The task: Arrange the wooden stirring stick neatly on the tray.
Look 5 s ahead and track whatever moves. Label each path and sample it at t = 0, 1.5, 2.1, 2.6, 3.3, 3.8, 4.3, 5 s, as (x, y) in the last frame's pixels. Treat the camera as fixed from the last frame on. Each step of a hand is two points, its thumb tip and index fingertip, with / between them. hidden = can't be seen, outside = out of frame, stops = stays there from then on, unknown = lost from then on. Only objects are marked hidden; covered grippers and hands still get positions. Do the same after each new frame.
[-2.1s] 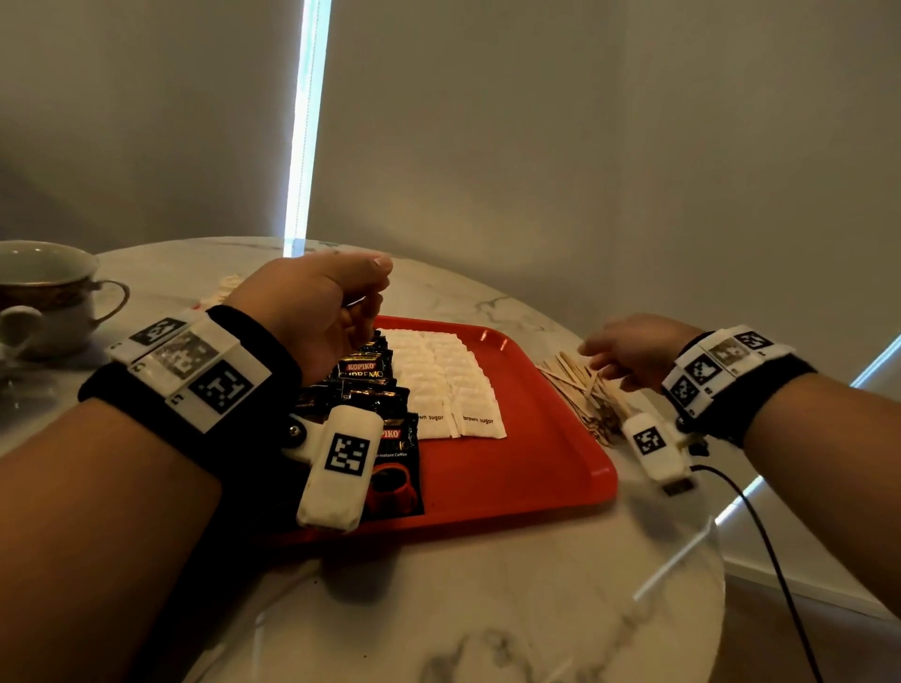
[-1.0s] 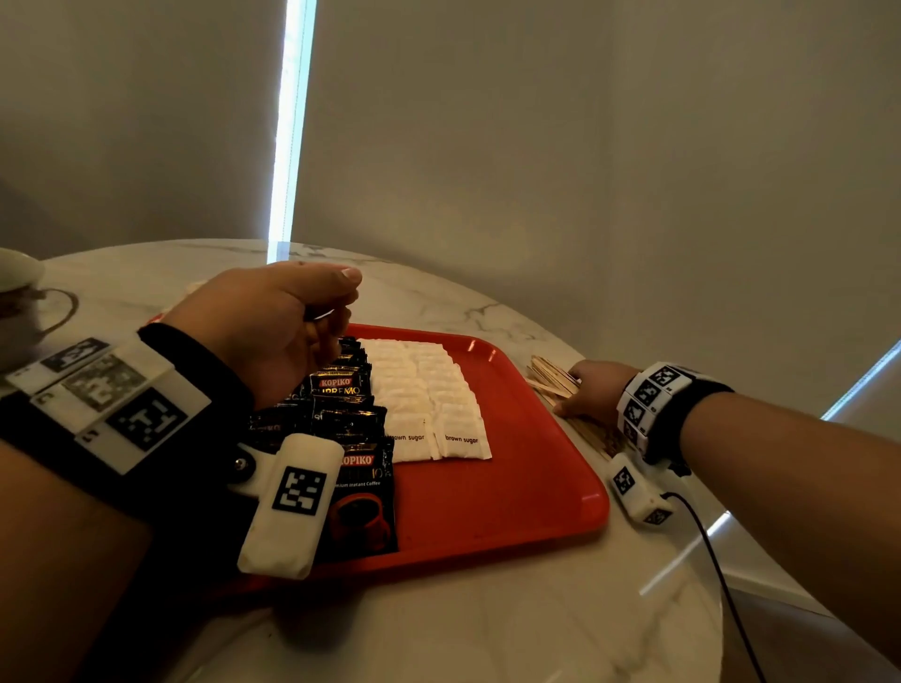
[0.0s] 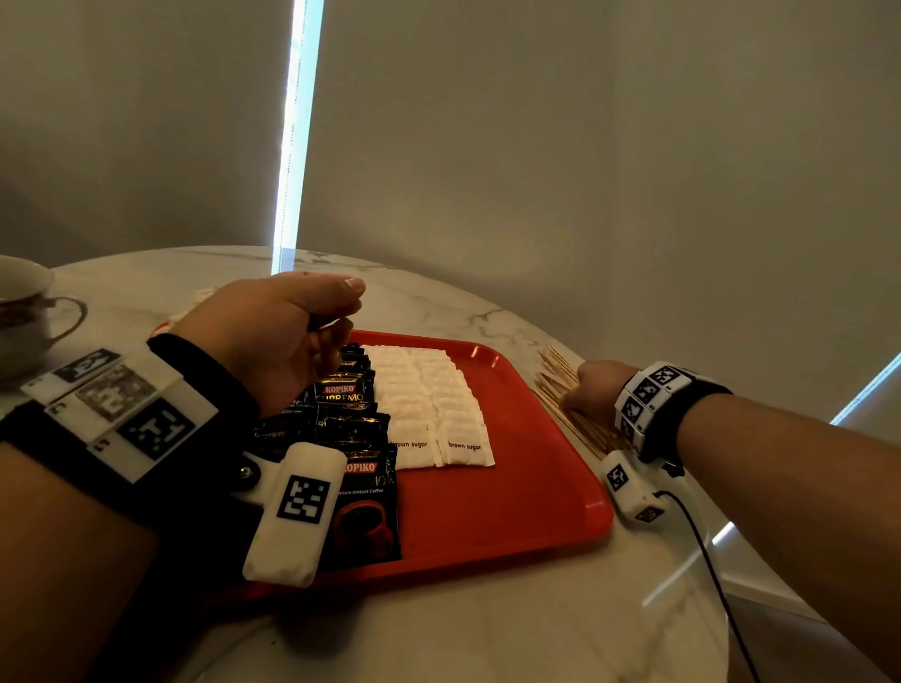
bundle of wooden stirring sticks: (569, 396) (429, 323) (374, 337) (308, 280) (330, 284) (379, 248) (394, 272) (381, 287)
left hand: (361, 285)/(357, 290) (400, 266)/(415, 295) (400, 291)/(420, 314) (323, 226)/(322, 244) (351, 217)/(344, 244) (428, 223)/(409, 241) (446, 281)/(429, 276) (402, 239)/(409, 265)
right hand: (560, 398)/(585, 400) (407, 307)/(384, 304) (381, 383)/(356, 374) (459, 574)/(432, 537) (446, 481)/(431, 469) (376, 330)/(372, 310) (398, 346)/(400, 349) (419, 307)/(408, 331)

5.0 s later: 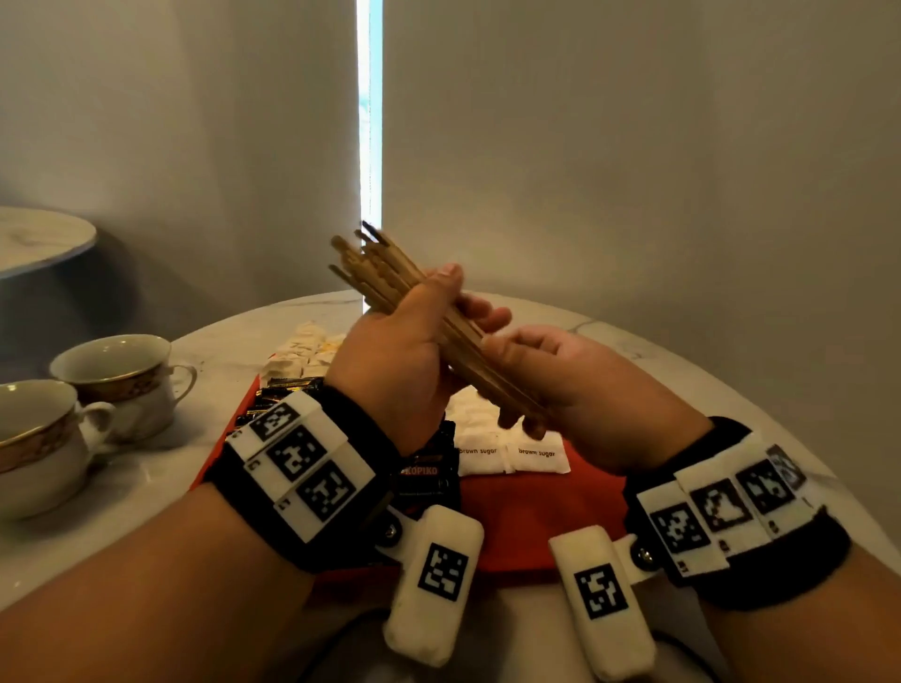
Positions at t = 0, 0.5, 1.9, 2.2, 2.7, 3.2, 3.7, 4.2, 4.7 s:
bundle of wooden stirring sticks: (439, 324) (426, 315) (527, 431) (520, 437) (516, 451) (494, 446) (517, 362) (503, 356) (497, 349)
left hand: (457, 269)/(468, 295) (432, 256)/(445, 275) (578, 436)/(575, 438) (574, 442)/(566, 439) (580, 461)/(561, 453) (573, 431)/(558, 428) (418, 240)/(468, 269) (363, 240)/(443, 250) (355, 244)/(443, 259)
right hand: (480, 341)/(476, 365) (500, 320)/(472, 351) (513, 331)/(501, 337) (570, 284)/(512, 308) (557, 299)/(520, 307) (492, 352)/(523, 366) (556, 284)/(569, 316) (536, 292)/(556, 317) (529, 297)/(543, 323)

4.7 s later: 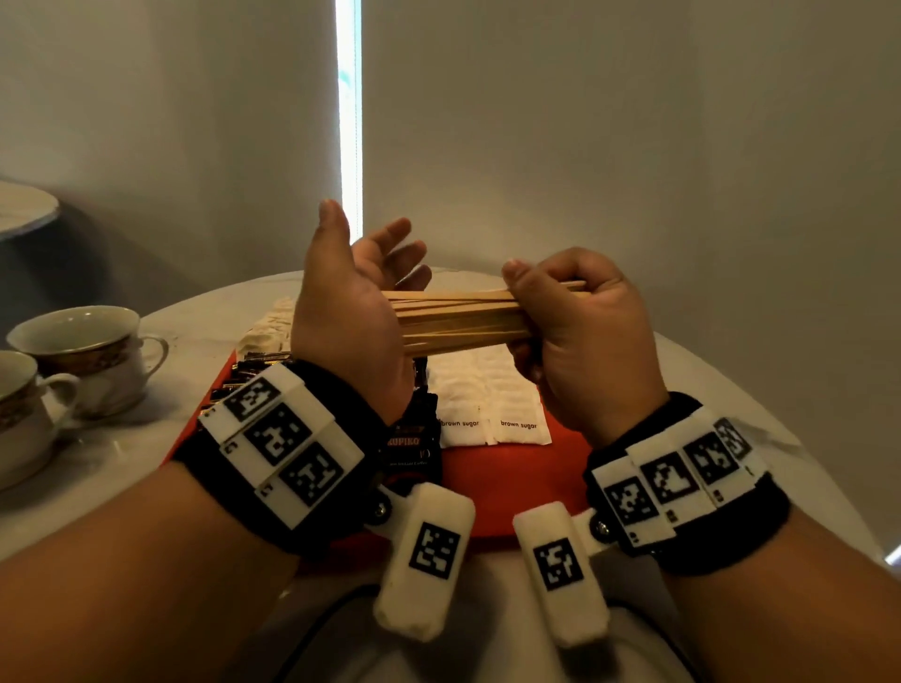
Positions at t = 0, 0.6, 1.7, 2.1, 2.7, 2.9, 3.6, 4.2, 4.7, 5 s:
bundle of wooden stirring sticks: (479, 318) (511, 353) (510, 345) (506, 346) (481, 317) (486, 312) (510, 341) (524, 327) (526, 348) (515, 360)
left hand: (331, 206)/(424, 226) (538, 306)/(512, 293) (538, 375)/(521, 346) (531, 379)/(517, 352) (365, 179)/(430, 207) (379, 185)/(444, 194) (549, 327)/(508, 291) (521, 381)/(507, 362) (550, 322)/(500, 387) (532, 322)/(482, 387)
right hand: (511, 264)/(526, 291) (526, 275)/(562, 292) (521, 271)/(516, 314) (505, 262)/(515, 310) (539, 250)/(530, 286) (538, 250)/(529, 286) (555, 251)/(568, 292) (621, 180)/(545, 256) (533, 258)/(533, 315) (520, 286)/(525, 335)

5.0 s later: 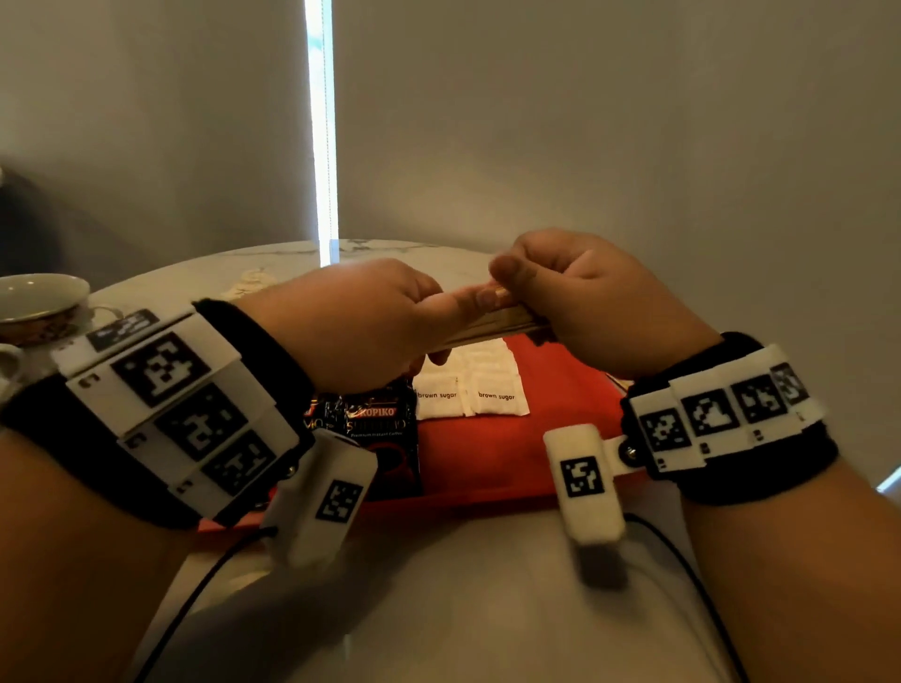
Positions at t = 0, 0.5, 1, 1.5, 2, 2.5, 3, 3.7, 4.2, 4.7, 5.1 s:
bundle of wooden stirring sticks: (490, 325) (497, 363) (484, 320) (467, 322) (434, 351) (543, 261) (518, 316) (514, 330) stops
left hand: (506, 283)/(456, 353) (506, 318)/(449, 390) (476, 286)/(437, 364) (479, 336)/(438, 373) (455, 286)/(428, 363) (356, 165)/(413, 255) (358, 182)/(417, 263) stops
right hand: (495, 247)/(501, 301) (506, 343)/(452, 325) (447, 355)/(459, 326) (444, 379)/(447, 308) (439, 368)/(447, 363) (550, 296)/(566, 297) (525, 342)/(543, 347) (511, 333)/(535, 331) (524, 320)/(547, 319) (538, 321)/(554, 319) (526, 323)/(533, 318)

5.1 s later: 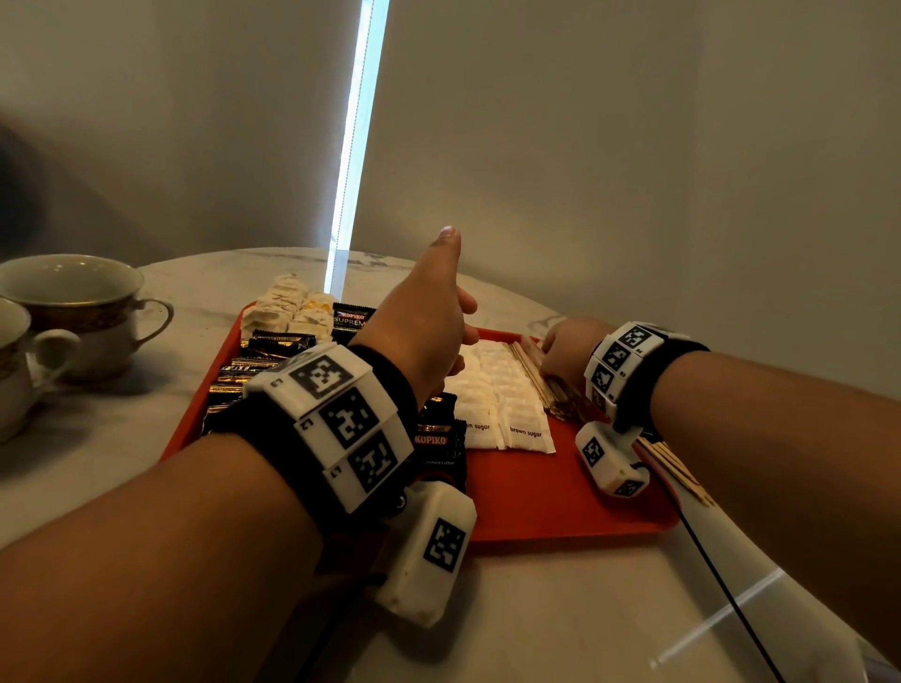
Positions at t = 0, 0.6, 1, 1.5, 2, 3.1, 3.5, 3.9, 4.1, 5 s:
right hand: (547, 363)/(551, 358) (542, 366)/(539, 366) (546, 361)/(537, 365) (567, 387)/(578, 408) (567, 393)/(579, 416) (560, 399)/(572, 419) (568, 396)/(587, 408) (628, 371)/(637, 391) (623, 415)/(667, 407) (647, 445)/(668, 444)

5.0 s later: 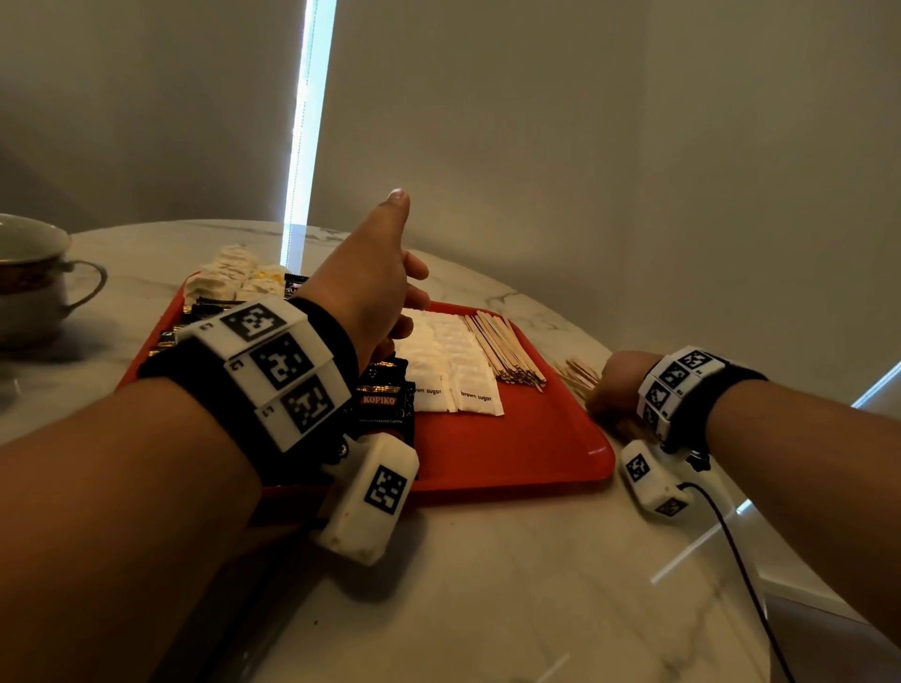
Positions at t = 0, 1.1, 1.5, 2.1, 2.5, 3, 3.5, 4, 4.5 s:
bundle of wooden stirring sticks: (591, 389) (655, 311) (519, 251) (477, 281) (488, 283) (464, 239) (434, 213) (431, 228) (431, 220)
left hand: (404, 188)/(435, 272) (411, 187)/(443, 270) (498, 251)/(512, 233) (480, 244)/(491, 249) (511, 279)/(504, 289) (502, 224)/(483, 238) (454, 149)/(467, 206) (468, 198)/(458, 222) (460, 207)/(452, 213)
right hand: (591, 408)/(609, 406) (566, 316)/(594, 319) (452, 293)/(456, 294) (436, 330)/(433, 322) (436, 353)/(478, 369) (432, 339)/(446, 340) (468, 287)/(453, 285) (499, 261)/(463, 254) (493, 258)/(463, 256)

